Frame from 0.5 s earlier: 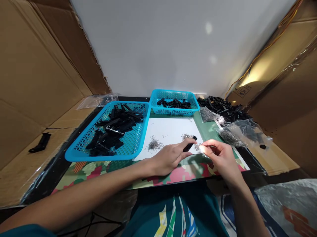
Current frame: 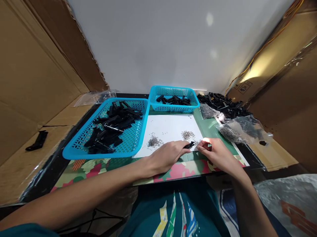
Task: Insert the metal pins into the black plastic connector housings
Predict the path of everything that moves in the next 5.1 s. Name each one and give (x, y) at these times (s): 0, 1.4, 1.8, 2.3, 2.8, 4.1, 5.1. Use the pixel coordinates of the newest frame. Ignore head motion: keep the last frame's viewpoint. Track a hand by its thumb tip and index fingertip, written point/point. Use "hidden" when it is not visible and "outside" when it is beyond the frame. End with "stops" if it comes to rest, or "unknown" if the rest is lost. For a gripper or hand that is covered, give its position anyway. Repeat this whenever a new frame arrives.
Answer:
left hand: (191, 151)/(192, 147) (191, 156)/(189, 153) (192, 156)/(189, 154) (191, 153)/(188, 152) (189, 153)/(188, 150) (191, 154)/(188, 149) (190, 163)/(190, 162)
right hand: (198, 146)/(202, 153) (196, 146)/(202, 151) (195, 145)/(199, 151) (194, 145)/(197, 152) (200, 139)/(195, 144) (201, 133)/(200, 136) (165, 133)/(164, 134)

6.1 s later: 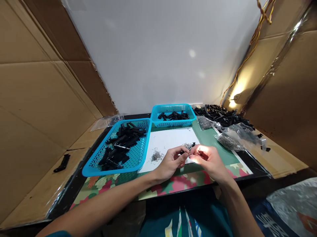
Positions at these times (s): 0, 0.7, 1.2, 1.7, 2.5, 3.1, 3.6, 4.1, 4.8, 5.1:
black plastic connector housing: (188, 149) (184, 145) (187, 147) (187, 151) (186, 150) (186, 150) (184, 143) (189, 149) (190, 151) (192, 154)
left hand: (189, 153)/(188, 158) (188, 151)/(187, 156) (191, 154)/(186, 156) (192, 160)/(186, 161) (192, 161)/(189, 162) (193, 163)/(188, 162) (185, 153)/(191, 147) (188, 159)/(190, 145) (189, 161)/(194, 148) (188, 159)/(197, 160)
right hand: (190, 155)/(191, 159) (190, 153)/(191, 156) (190, 155)/(188, 159) (194, 163)/(187, 162) (193, 161)/(189, 163) (191, 160)/(188, 163) (198, 158)/(195, 160) (197, 160)/(192, 161) (194, 160)/(189, 162) (191, 161)/(189, 161)

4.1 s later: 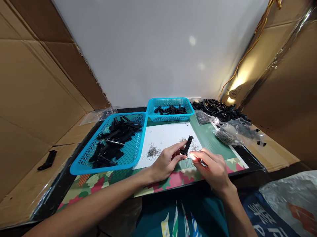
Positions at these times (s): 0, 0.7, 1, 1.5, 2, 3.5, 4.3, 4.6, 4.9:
black plastic connector housing: (187, 145) (188, 147) (190, 150) (188, 161) (191, 160) (186, 163) (186, 161) (185, 162) (188, 161)
left hand: (186, 156)/(188, 141) (187, 157)/(193, 144) (187, 155)/(195, 156) (192, 166)/(193, 156) (192, 166)/(191, 163) (192, 165)/(187, 167) (189, 163)/(187, 164) stops
right hand: (195, 156)/(190, 157) (192, 156)/(187, 159) (190, 157)/(187, 158) (200, 159)/(194, 162) (205, 153)/(198, 156) (193, 156)/(191, 160) (195, 155)/(192, 158) (194, 155)/(192, 161) (198, 152)/(196, 156)

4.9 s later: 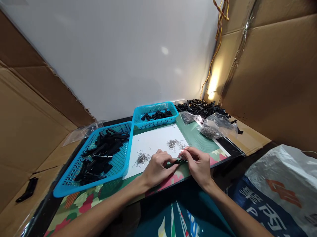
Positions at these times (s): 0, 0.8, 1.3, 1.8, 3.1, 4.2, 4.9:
black plastic connector housing: (176, 162) (179, 164) (179, 163) (178, 163) (179, 161) (171, 139) (149, 120)
thin metal insertion tool: hidden (192, 148) hidden hidden hidden (203, 140) (200, 145)
left hand: (178, 163)/(176, 164) (180, 165)/(178, 164) (180, 165)/(182, 161) (181, 166)/(182, 162) (182, 165)/(182, 164) (167, 144)/(166, 140) (145, 122)/(147, 120)
right hand: (183, 152)/(181, 156) (190, 151)/(185, 152) (190, 161)/(189, 165) (190, 160)/(187, 164) (187, 152)/(184, 150) (199, 145)/(199, 142) (197, 149)/(196, 148)

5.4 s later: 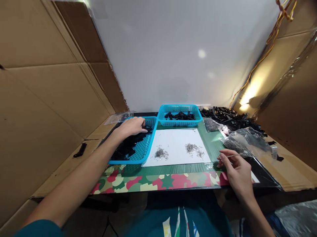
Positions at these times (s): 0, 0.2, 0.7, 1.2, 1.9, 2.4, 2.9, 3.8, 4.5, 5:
black plastic connector housing: hidden (147, 129) (146, 115) (183, 147) (189, 146) (190, 149) (194, 159) stops
thin metal insertion tool: (229, 157) (224, 154) hidden hidden hidden hidden hidden hidden (210, 143) (201, 148)
left hand: (147, 130)/(143, 128) (146, 135)/(143, 132) (151, 117)/(151, 116) (180, 152)/(180, 153) (191, 155)/(191, 158) (187, 155)/(193, 154) (188, 165)/(198, 161) (190, 164)/(197, 162) (190, 165)/(197, 160) (191, 163)/(198, 159)
right hand: (221, 154)/(220, 153) (220, 154)/(215, 154) (194, 155)/(194, 159) (195, 153)/(194, 156) (194, 153)/(194, 157) (200, 152)/(203, 159) (200, 156)/(207, 163) (198, 154)/(207, 162) (205, 148)/(204, 151) (202, 149)/(203, 156)

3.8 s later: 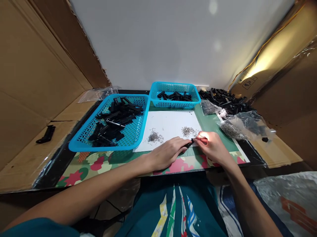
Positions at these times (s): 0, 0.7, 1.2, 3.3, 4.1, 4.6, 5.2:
black plastic connector housing: (189, 144) (189, 144) (189, 143) (179, 125) (182, 126) stops
thin metal insertion tool: hidden (209, 128) (199, 133) hidden (194, 142) (191, 147) (190, 143)
left hand: (187, 149)/(193, 147) (187, 150)/(194, 145) (187, 148)/(195, 144) (181, 129)/(177, 136) (181, 135)/(179, 118) (182, 137)/(180, 124) (184, 137)/(175, 134)
right hand: (195, 138)/(204, 146) (204, 132)/(202, 135) (200, 134)/(199, 140) (179, 133)/(178, 132) (187, 133)/(184, 136) (183, 138)/(180, 142) (182, 140)/(179, 141)

